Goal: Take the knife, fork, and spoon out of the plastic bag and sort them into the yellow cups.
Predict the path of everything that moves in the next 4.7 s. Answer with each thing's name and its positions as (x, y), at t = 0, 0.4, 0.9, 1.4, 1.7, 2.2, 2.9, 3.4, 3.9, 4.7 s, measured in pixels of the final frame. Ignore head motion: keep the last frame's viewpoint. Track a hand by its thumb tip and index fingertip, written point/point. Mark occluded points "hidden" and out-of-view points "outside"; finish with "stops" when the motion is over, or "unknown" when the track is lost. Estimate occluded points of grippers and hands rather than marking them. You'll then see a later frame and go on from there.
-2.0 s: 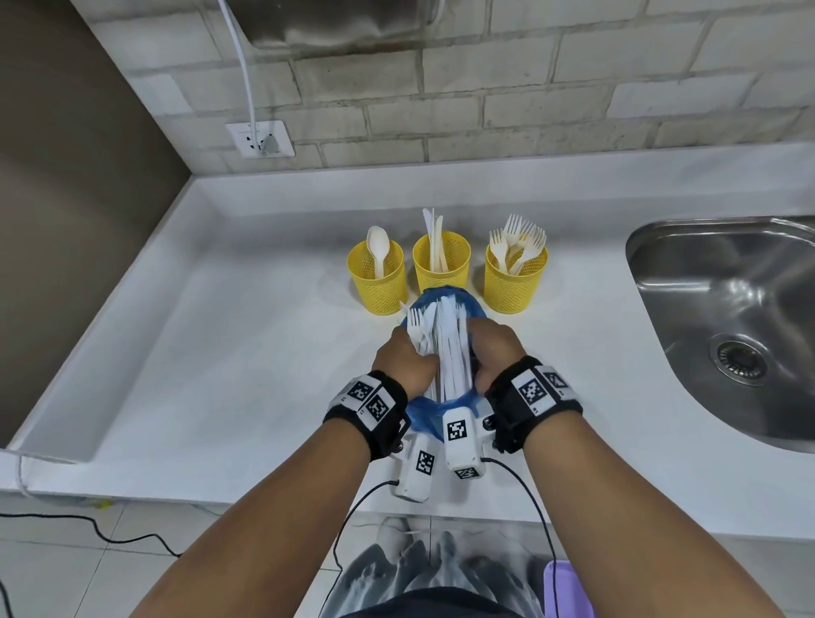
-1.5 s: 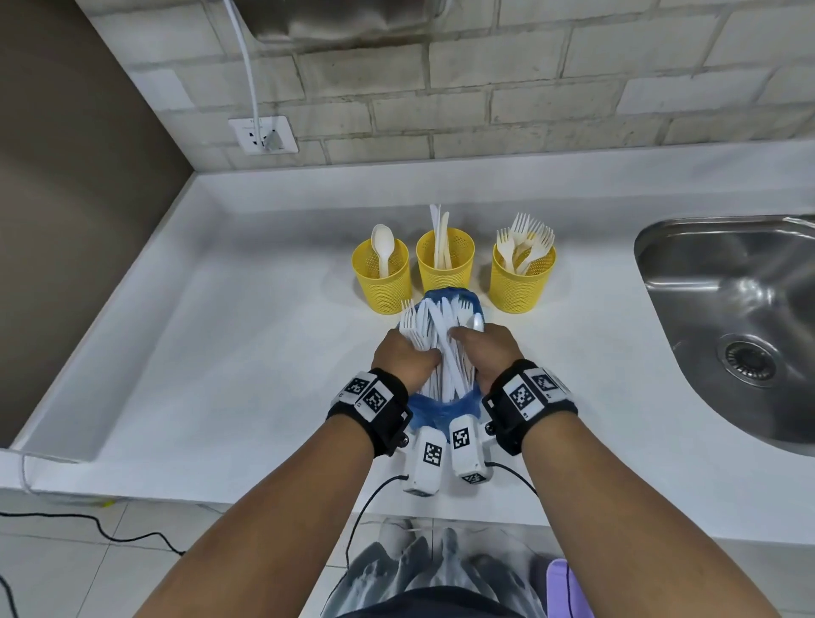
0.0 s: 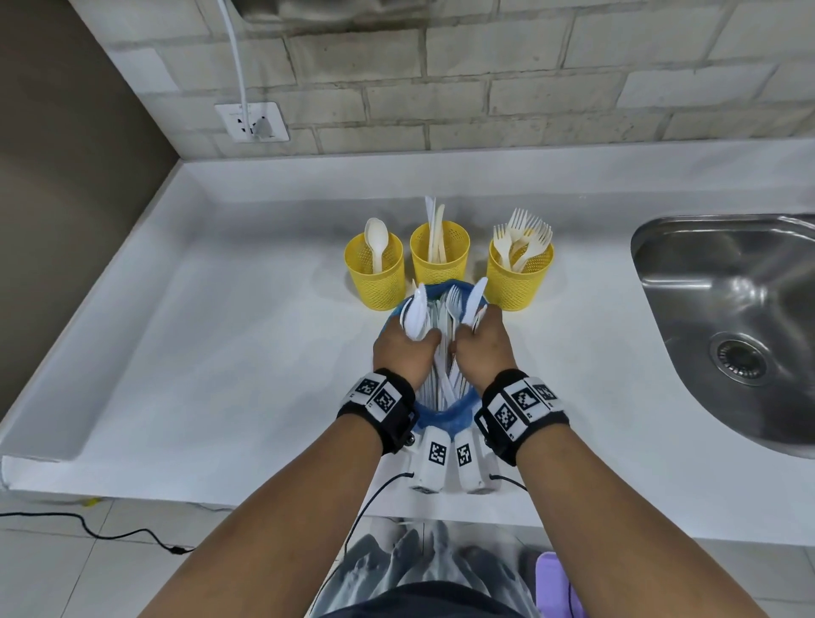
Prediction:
bunch of mixed white plastic cutlery: (437, 331) (419, 316) (423, 310) (423, 306) (418, 293) (420, 277) (437, 280) (438, 243) (454, 248) (451, 267)
left hand: (436, 329)/(418, 312) (420, 300)/(415, 296) (451, 285)/(430, 265) (447, 299)/(428, 261) (438, 284)/(424, 256) (443, 262)/(422, 237) (477, 301)/(457, 251) (485, 248)/(475, 248) (502, 265)/(487, 247) (489, 288)/(494, 254)
right hand: (461, 326)/(465, 313) (463, 297)/(466, 281) (436, 262)/(415, 267) (459, 252)/(410, 271) (436, 308)/(411, 289) (414, 344)/(409, 286) (422, 320)/(408, 310) (426, 318)/(430, 316) (442, 320)/(431, 294) (469, 338)/(437, 306)

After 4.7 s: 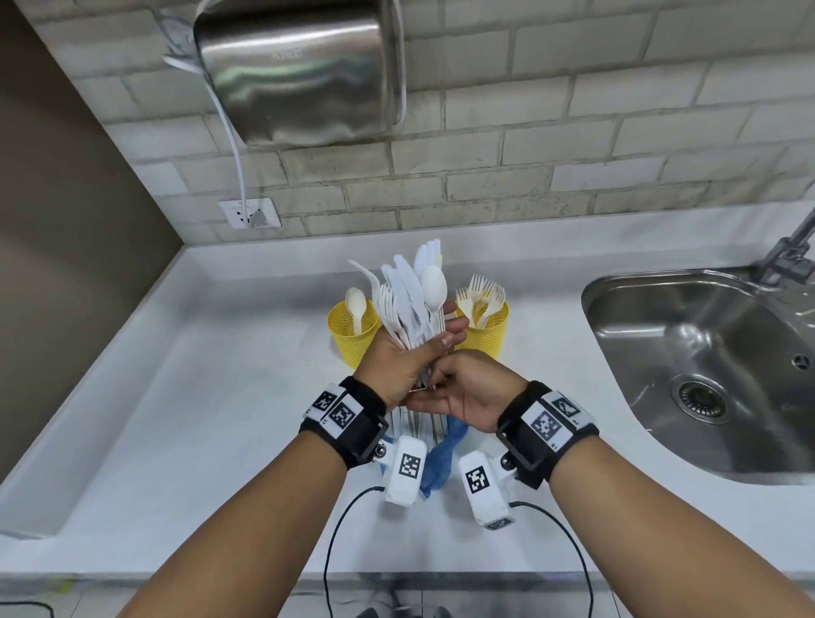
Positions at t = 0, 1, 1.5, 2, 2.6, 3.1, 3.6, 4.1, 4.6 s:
bunch of mixed white plastic cutlery: (414, 325) (327, 334) (294, 325) (310, 313) (307, 308) (304, 306) (303, 304) (304, 305) (309, 306)
bunch of white plastic knives: hidden hidden hidden hidden hidden hidden hidden (337, 285) (351, 275)
left hand: (447, 340)/(449, 312) (353, 353)/(366, 339) (317, 343)/(331, 327) (332, 332)/(345, 315) (329, 326)/(339, 313) (325, 325)/(337, 308) (326, 325)/(335, 306) (325, 326)/(338, 310) (330, 330)/(342, 313)
right hand: (434, 385)/(405, 358) (395, 289)/(381, 288) (335, 281)/(325, 285) (340, 283)/(332, 291) (347, 265)/(340, 253) (324, 266)/(335, 276) (336, 236)/(328, 253) (353, 231)/(348, 249) (353, 223)/(342, 247)

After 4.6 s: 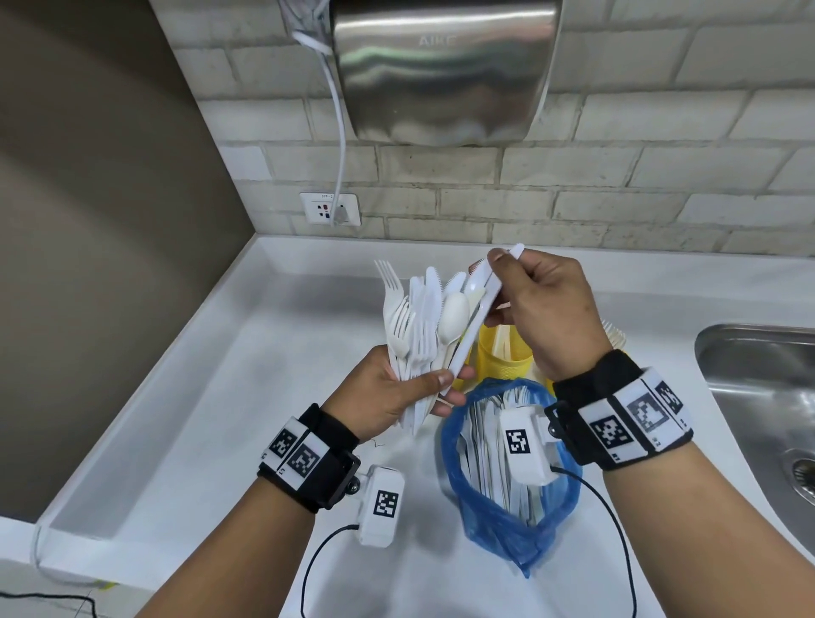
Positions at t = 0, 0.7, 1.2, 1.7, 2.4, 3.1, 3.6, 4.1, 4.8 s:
bunch of white plastic knives: (481, 312) (569, 262) (533, 271) (560, 285) (511, 265) (576, 252) (559, 266) (490, 249) (498, 248)
left hand: (447, 374)/(461, 355) (444, 367)/(459, 348) (449, 365)/(464, 349) (450, 365)/(467, 352) (459, 360)/(473, 348) (456, 353)/(469, 357) (453, 344)/(464, 341) (454, 356)/(468, 358) (447, 353)/(458, 359)
right hand: (495, 253)/(474, 278) (565, 209)/(558, 238) (493, 256)/(482, 275) (580, 243)/(548, 269) (471, 268)/(476, 301) (558, 221)/(540, 255) (510, 249)/(525, 310) (449, 262)/(447, 269) (457, 269)/(463, 281)

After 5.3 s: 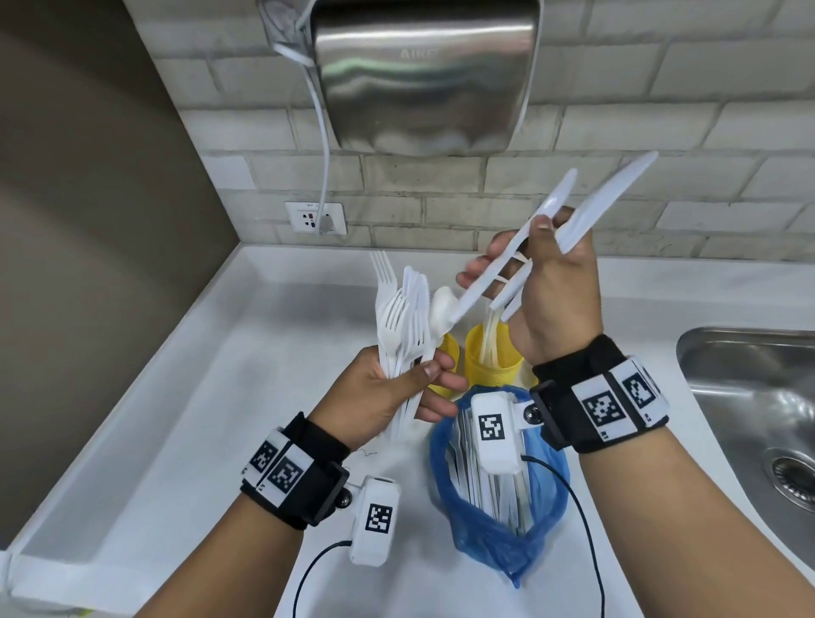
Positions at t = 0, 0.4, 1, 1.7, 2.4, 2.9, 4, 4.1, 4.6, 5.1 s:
bunch of mixed white plastic cutlery: (405, 342) (402, 338) (408, 343) (394, 337) (408, 331) (413, 330) (423, 338) stops
bunch of white plastic knives: (560, 242) (483, 243) (494, 241) (564, 249) (533, 258) (505, 231) (486, 246) (488, 246) (501, 239) (525, 242)
left hand: (433, 363)/(448, 369) (432, 361)/(448, 364) (436, 368)/(452, 371) (424, 353)/(439, 356) (444, 333)/(457, 332) (441, 351)/(456, 353) (450, 364)/(463, 367) stops
right hand: (540, 218)/(531, 218) (432, 261)/(434, 274) (452, 259)/(463, 287) (544, 231)/(528, 236) (488, 239)/(503, 301) (463, 245)/(458, 255) (448, 277)/(455, 288) (451, 275)/(465, 292) (463, 264)/(483, 286) (487, 253)/(480, 263)

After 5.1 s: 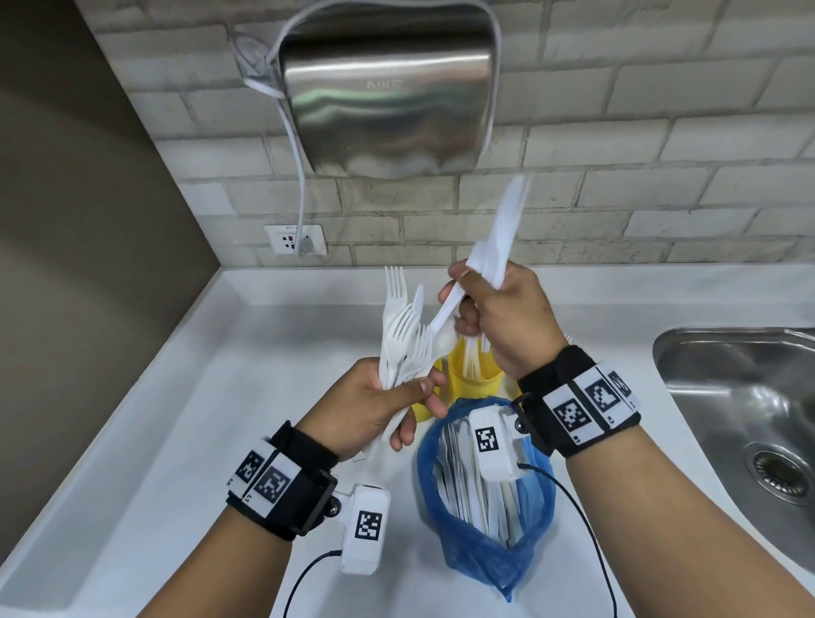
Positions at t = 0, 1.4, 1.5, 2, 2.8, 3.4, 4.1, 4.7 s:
bunch of mixed white plastic cutlery: (402, 357) (398, 364) (399, 363) (399, 362) (380, 360) (400, 367) (386, 354) (364, 351)
bunch of white plastic knives: (494, 257) (457, 267) (451, 269) (462, 265) (536, 275) (540, 290) (462, 302) (496, 277)
left hand: (426, 378)/(440, 384) (425, 382)/(447, 391) (428, 381)/(450, 392) (424, 377)/(444, 395) (413, 345)/(420, 379) (377, 365)/(377, 360) (391, 356)/(372, 386) (390, 335)/(394, 362)
right hand: (459, 270)/(453, 280) (426, 285)/(423, 295) (418, 296)/(419, 310) (429, 293)/(441, 313) (477, 263)/(470, 285) (490, 283)/(521, 325) (425, 309)/(434, 321) (458, 273)/(462, 312)

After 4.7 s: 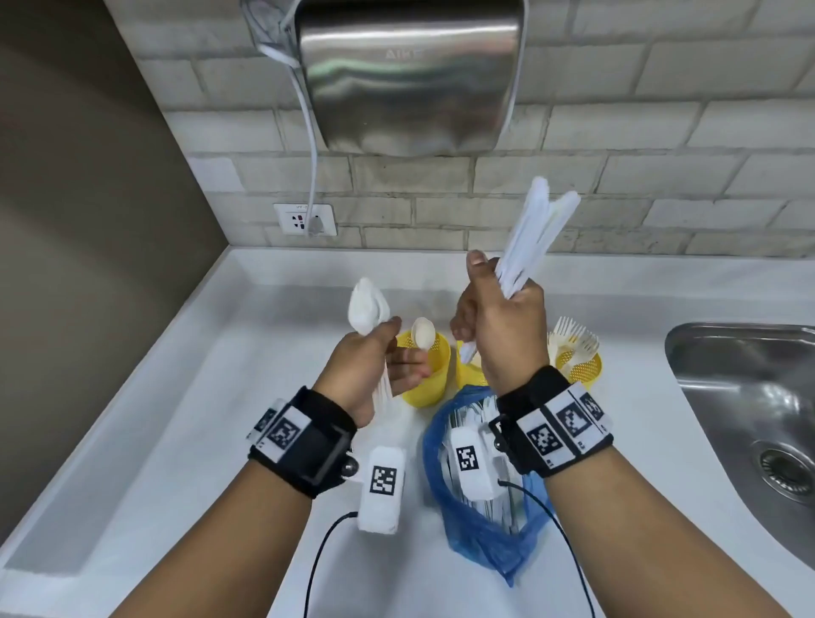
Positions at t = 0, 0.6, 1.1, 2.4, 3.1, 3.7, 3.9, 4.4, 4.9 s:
bunch of mixed white plastic cutlery: (374, 334) (402, 340) (397, 342) (409, 329) (393, 332) (413, 313) (419, 309) (422, 303) (432, 297)
bunch of white plastic knives: (522, 257) (590, 269) (536, 288) hidden (489, 323) (489, 323) (489, 323) hidden hidden
small bunch of white plastic forks: hidden hidden hidden hidden (506, 270) (455, 310) (460, 305) (469, 296) (465, 292)
left hand: (401, 318)/(404, 346) (430, 318)/(434, 340) (424, 331)/(408, 353) (441, 341)/(433, 358) (432, 339)/(405, 369) (428, 340)/(412, 335) (431, 336)/(413, 332) (434, 345)/(428, 327) (440, 342)/(437, 319)
right hand: (475, 257)/(478, 296) (534, 284)/(525, 304) (504, 300)/(511, 329) (423, 331)/(440, 319) (533, 252)/(526, 263) (412, 328)/(416, 335) (418, 321)/(420, 335) (443, 302)/(439, 325) (445, 295)/(422, 306)

